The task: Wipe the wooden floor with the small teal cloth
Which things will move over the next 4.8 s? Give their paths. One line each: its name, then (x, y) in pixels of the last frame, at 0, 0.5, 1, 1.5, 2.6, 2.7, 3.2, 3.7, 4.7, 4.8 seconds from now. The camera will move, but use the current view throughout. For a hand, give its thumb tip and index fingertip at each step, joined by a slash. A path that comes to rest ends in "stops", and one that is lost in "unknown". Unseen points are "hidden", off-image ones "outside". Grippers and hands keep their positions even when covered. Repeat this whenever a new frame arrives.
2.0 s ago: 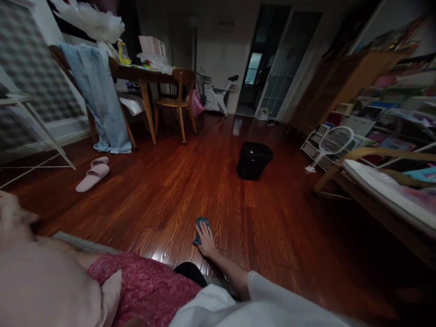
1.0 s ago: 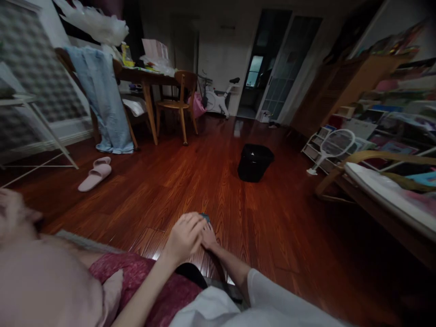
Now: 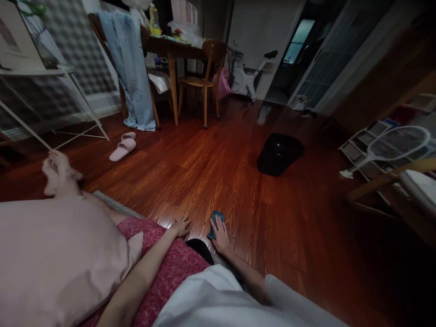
small teal cloth: (216, 223) (222, 208) (221, 223) (220, 233) (224, 223) (225, 214) (222, 235) (222, 209) (232, 216) (227, 221)
right hand: (210, 235)/(211, 219) (214, 216)/(218, 204) (216, 234)/(215, 219) (216, 246)/(214, 227) (219, 234)/(218, 219) (218, 223)/(220, 210) (219, 249)/(215, 229) (214, 217)/(218, 205) (226, 224)/(229, 211) (222, 233)/(223, 217)

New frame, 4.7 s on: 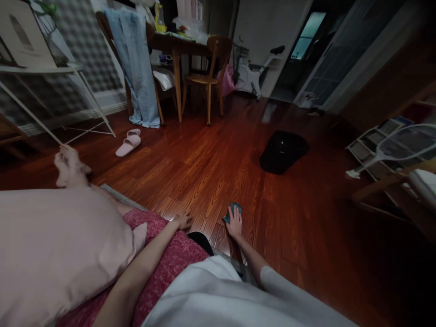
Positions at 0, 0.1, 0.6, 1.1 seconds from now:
small teal cloth: (233, 213) (228, 217) (226, 205) (218, 225)
right hand: (227, 220)/(230, 207) (223, 228)/(224, 213) (220, 212)/(221, 201) (214, 241)/(211, 222)

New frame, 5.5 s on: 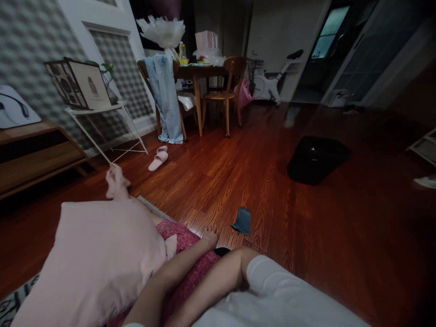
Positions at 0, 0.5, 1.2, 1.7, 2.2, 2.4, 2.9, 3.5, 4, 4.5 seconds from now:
small teal cloth: (242, 221) (242, 221) (243, 217) (244, 235) (244, 217) (241, 240) (243, 216) (240, 223) (245, 247) (253, 220)

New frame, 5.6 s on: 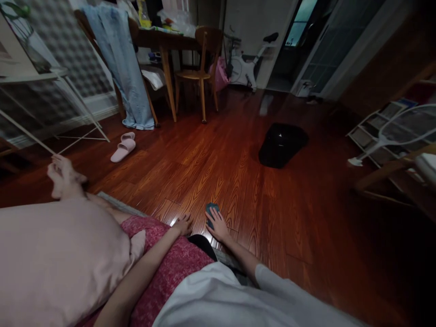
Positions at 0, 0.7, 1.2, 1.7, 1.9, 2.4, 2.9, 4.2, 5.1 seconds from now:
small teal cloth: (212, 213) (231, 205) (232, 218) (213, 201) (200, 203) (202, 206) (153, 195) (184, 195) (181, 199)
left hand: (190, 232)/(194, 219) (192, 232)/(195, 219) (192, 232)/(195, 219) (192, 229)/(195, 219) (190, 221)/(193, 211) (212, 219)/(210, 205) (164, 197)/(155, 193) (194, 204)/(190, 193) (191, 208)/(187, 198)
right hand: (208, 224)/(206, 212) (221, 210)/(225, 201) (228, 229)/(225, 217) (204, 208)/(207, 198) (196, 212)/(196, 201) (229, 210)/(227, 199) stops

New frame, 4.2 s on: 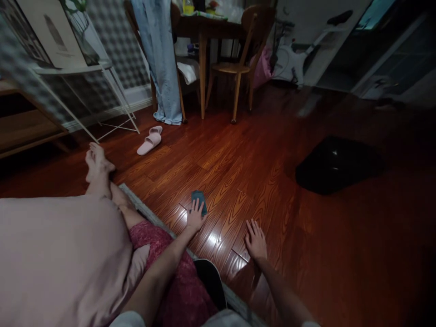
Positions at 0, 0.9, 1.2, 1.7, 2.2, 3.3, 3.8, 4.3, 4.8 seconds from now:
small teal cloth: (199, 203) (195, 206) (222, 227) (191, 210) (204, 213) (206, 221) (189, 213) (187, 209) (188, 205)
left hand: (208, 215)/(205, 202) (203, 219)/(202, 207) (226, 248)/(227, 230) (200, 224)/(197, 211) (208, 229)/(208, 214) (212, 240)/(210, 224) (200, 226)/(196, 214) (198, 222)/(193, 210) (199, 218)/(195, 207)

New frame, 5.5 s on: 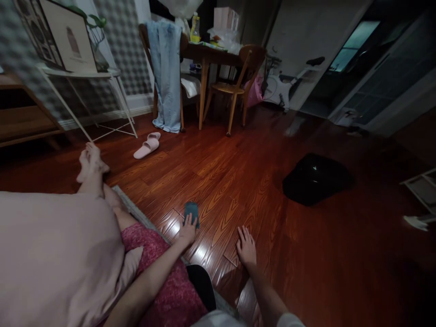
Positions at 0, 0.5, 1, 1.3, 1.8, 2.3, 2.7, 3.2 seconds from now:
small teal cloth: (191, 214) (204, 227) (180, 214) (207, 225) (188, 212) (193, 213) (206, 223) (187, 215)
left hand: (197, 230)/(196, 219) (211, 249)/(208, 233) (192, 228)/(189, 217) (210, 246)/(211, 232) (196, 227)/(195, 217) (199, 228)/(200, 218) (209, 244)/(210, 231) (198, 232)/(196, 220)

